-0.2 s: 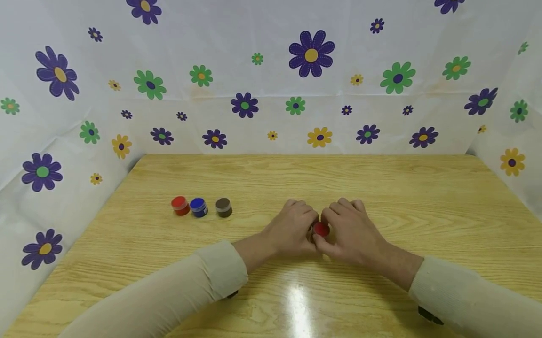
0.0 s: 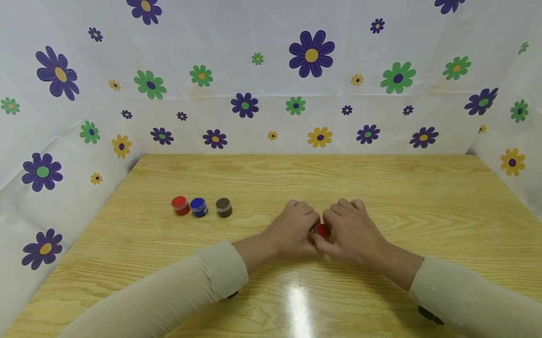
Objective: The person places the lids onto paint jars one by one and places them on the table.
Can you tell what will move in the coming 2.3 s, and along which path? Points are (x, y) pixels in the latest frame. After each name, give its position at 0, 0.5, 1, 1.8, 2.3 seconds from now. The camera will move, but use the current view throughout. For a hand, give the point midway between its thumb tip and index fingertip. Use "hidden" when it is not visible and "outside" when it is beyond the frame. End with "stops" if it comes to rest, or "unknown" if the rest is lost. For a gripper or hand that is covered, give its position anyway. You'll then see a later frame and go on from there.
small dark red paint jar with lid: (322, 231) (322, 233) (322, 229) (306, 231) hidden
left hand: (307, 234) (308, 238) (307, 232) (294, 232) unknown

